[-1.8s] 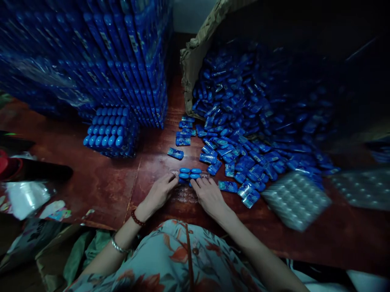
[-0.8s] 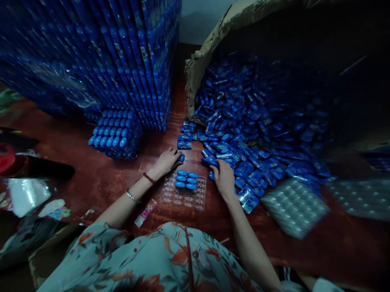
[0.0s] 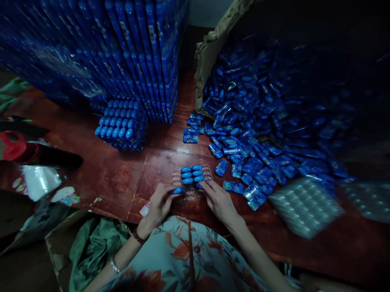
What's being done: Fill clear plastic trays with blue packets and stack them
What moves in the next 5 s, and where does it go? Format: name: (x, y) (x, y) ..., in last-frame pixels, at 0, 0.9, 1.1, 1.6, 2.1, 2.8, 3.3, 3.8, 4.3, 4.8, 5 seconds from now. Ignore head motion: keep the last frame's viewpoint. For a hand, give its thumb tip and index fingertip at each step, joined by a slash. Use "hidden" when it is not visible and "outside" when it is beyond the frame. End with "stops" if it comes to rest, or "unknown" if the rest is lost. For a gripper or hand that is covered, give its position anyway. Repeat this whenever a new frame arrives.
clear plastic tray: (192, 184) (192, 184) (194, 183) (190, 183) (190, 183) (190, 183) (190, 179) (187, 175) (186, 178) stops
blue packet: (177, 191) (188, 186) (188, 183) (185, 178) stops
blue packet: (190, 139) (190, 139) (190, 139) (192, 138) (161, 175) (183, 187) (183, 186) stops
blue packet: (222, 168) (222, 168) (222, 168) (219, 167) (204, 197) (194, 194) (195, 190) (192, 185) stops
blue packet: hidden hidden hidden hidden (190, 137) (190, 137) (190, 137) (190, 137) (190, 138) (154, 160) (157, 185)
blue packet: hidden hidden hidden hidden hidden hidden hidden (197, 128) (196, 128) (216, 150) (205, 188)
left hand: (174, 193)/(176, 188) (183, 194)/(190, 191) (181, 189)/(189, 184) (191, 141)/(189, 136) (160, 176)/(157, 170) (181, 194)/(186, 194) (179, 192)/(188, 185) (177, 188)/(185, 182) (190, 142)/(188, 134) (152, 163)/(151, 160) (153, 185)/(153, 182)
right hand: (206, 191)/(196, 182) (200, 195)/(192, 187) (200, 193)/(195, 182) (225, 170)/(217, 162) (206, 201)/(204, 195) (203, 200)/(195, 192) (195, 195)/(189, 188) (196, 192)/(187, 184) (200, 131)/(197, 125) (211, 152)/(212, 145) (211, 186)/(209, 179)

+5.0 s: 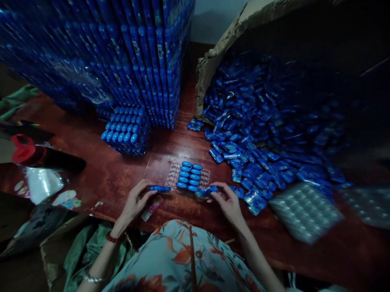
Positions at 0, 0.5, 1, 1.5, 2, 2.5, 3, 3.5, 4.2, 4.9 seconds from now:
blue packet: (160, 188) (183, 194) (186, 193) stops
blue packet: (207, 191) (195, 195) stops
blue packet: hidden hidden hidden hidden (193, 124) (186, 139) (169, 164) (175, 161) (180, 163) (183, 164)
blue packet: hidden hidden hidden hidden (212, 151) (220, 151) (216, 172) (219, 177) (216, 173) (214, 173)
left hand: (156, 188)/(156, 186) (180, 199)/(187, 198) (183, 202)/(189, 198) (180, 202)/(191, 193) (192, 130)/(191, 125) (185, 142)/(186, 142) (167, 165)/(166, 157) (173, 159)/(175, 155) (177, 165)/(180, 162) (182, 166)/(185, 167)
right hand: (212, 190)/(211, 183) (196, 201)/(188, 197) (195, 204)/(189, 194) (198, 205)/(193, 192) (213, 158)/(217, 152) (221, 156)/(218, 160) (222, 171)/(222, 171) (226, 176)/(223, 172) (220, 178)/(218, 176) (217, 175)/(213, 176)

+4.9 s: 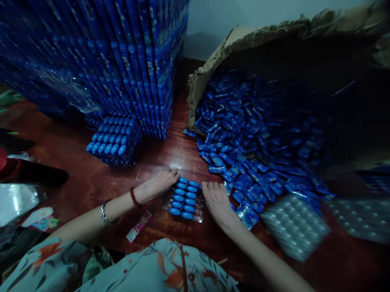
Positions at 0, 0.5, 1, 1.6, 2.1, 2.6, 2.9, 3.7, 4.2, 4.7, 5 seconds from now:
blue packet: hidden (186, 153) (188, 157) (167, 181) (172, 182) (171, 181) (170, 181) stops
blue packet: hidden (217, 166) (218, 172) (215, 207) (214, 210) (203, 195) (201, 194) (209, 194) (214, 194) stops
blue packet: hidden hidden hidden hidden hidden hidden hidden (220, 169) (201, 150) (152, 189) (161, 188)
blue packet: hidden hidden hidden hidden hidden hidden hidden (227, 161) (229, 174) (215, 199) (200, 195)
left hand: (172, 179)/(176, 180) (189, 160)/(196, 156) (187, 154)/(189, 154) (162, 185)/(168, 178) (171, 187)/(173, 188) (169, 187)/(175, 184) (165, 187)/(174, 180) (217, 176)/(219, 179) (196, 156)/(204, 150) (148, 188)/(147, 185) (157, 192)/(164, 186)
right hand: (208, 189)/(205, 189) (216, 163)/(218, 161) (222, 173)/(220, 166) (213, 205)/(212, 196) (217, 214)/(215, 205) (213, 202)/(206, 194) (206, 198)/(202, 197) (227, 169)/(224, 163) (231, 179)/(230, 173) (219, 202)/(218, 194) (209, 200)/(205, 194)

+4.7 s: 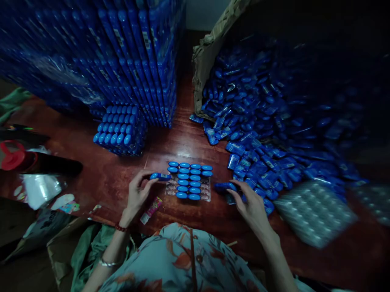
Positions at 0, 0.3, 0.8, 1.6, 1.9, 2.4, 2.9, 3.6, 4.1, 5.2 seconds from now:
clear plastic tray: (188, 183) (188, 183) (188, 183) (188, 183) (188, 183) (188, 183) (188, 183) (203, 184) (198, 181) (198, 181)
blue packet: (160, 177) (168, 176) (173, 171) hidden hidden (184, 170) stops
blue packet: (225, 186) (208, 182) (207, 180) (222, 183) stops
blue packet: hidden hidden hidden (242, 152) (245, 159) (196, 147) (185, 177) (185, 178) (181, 175) (181, 175)
blue packet: hidden hidden hidden (250, 167) (251, 171) (277, 196) (225, 195) (222, 192) (216, 185) (216, 185)
blue packet: hidden hidden hidden hidden hidden hidden (238, 179) (238, 179) (233, 178) (218, 195)
left hand: (156, 176)/(155, 173) (165, 180)/(171, 174) (170, 176)/(179, 172) (230, 161)/(233, 159) (234, 162)/(242, 161) (191, 150)/(189, 147) (177, 180)/(184, 175) (181, 183)/(190, 178) (197, 149)/(202, 146) (160, 172)/(158, 166)
right hand: (230, 189)/(228, 181) (219, 187)/(214, 181) (208, 186)/(200, 183) (243, 173)/(248, 162) (245, 175)/(245, 169) (263, 193)/(261, 187) (229, 204)/(224, 195) (225, 199)/(212, 191) (238, 183)/(233, 173) (224, 199)/(213, 192)

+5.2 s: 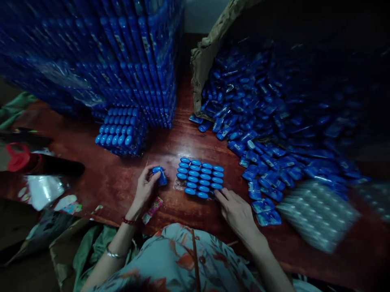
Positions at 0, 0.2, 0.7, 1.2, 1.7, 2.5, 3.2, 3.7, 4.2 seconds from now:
blue packet: (160, 175) (168, 176) (177, 181) stops
blue packet: (218, 195) (216, 193) (212, 192) (212, 192) (211, 188) stops
blue packet: hidden hidden hidden hidden hidden hidden (172, 196) (171, 189) (172, 184)
blue packet: hidden hidden hidden hidden hidden (254, 185) (216, 198) (215, 197) (211, 196)
left hand: (159, 172)/(157, 166) (168, 177)/(166, 173) (173, 185)/(179, 179) (172, 192)/(181, 187) (172, 185)/(184, 180) (233, 211)/(240, 204) (167, 193)/(165, 188) (164, 194)/(173, 188) (166, 187)/(177, 186)
right hand: (224, 199)/(213, 191) (222, 198)/(212, 190) (222, 199)/(212, 190) (222, 197)/(211, 191) (213, 193)/(205, 186) (253, 190)/(256, 184) (222, 193)/(223, 190) (223, 206)/(220, 197) (219, 204)/(206, 196)

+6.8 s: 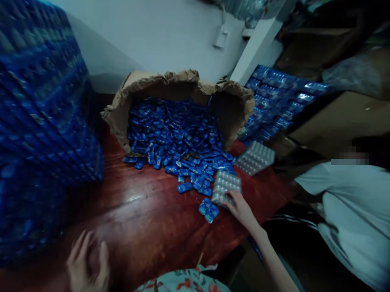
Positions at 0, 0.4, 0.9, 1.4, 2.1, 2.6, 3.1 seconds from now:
clear plastic tray: (227, 187) (227, 187) (228, 188) (252, 171) (155, 228) (155, 228) (147, 238)
bunch of blue packets: hidden hidden hidden (189, 172) (189, 172) (189, 175) (171, 189)
left hand: (114, 241)/(100, 227) (146, 231)/(150, 217) (142, 235)/(148, 222) (132, 242)/(138, 229) (142, 242)/(146, 230) (142, 242)/(148, 227) (123, 214)/(126, 206)
right hand: (221, 197)/(222, 194) (225, 205)/(223, 205) (229, 205)/(220, 201) (266, 174)/(262, 174) (189, 188)/(187, 182) (181, 167)/(184, 164) (192, 203)/(195, 186)

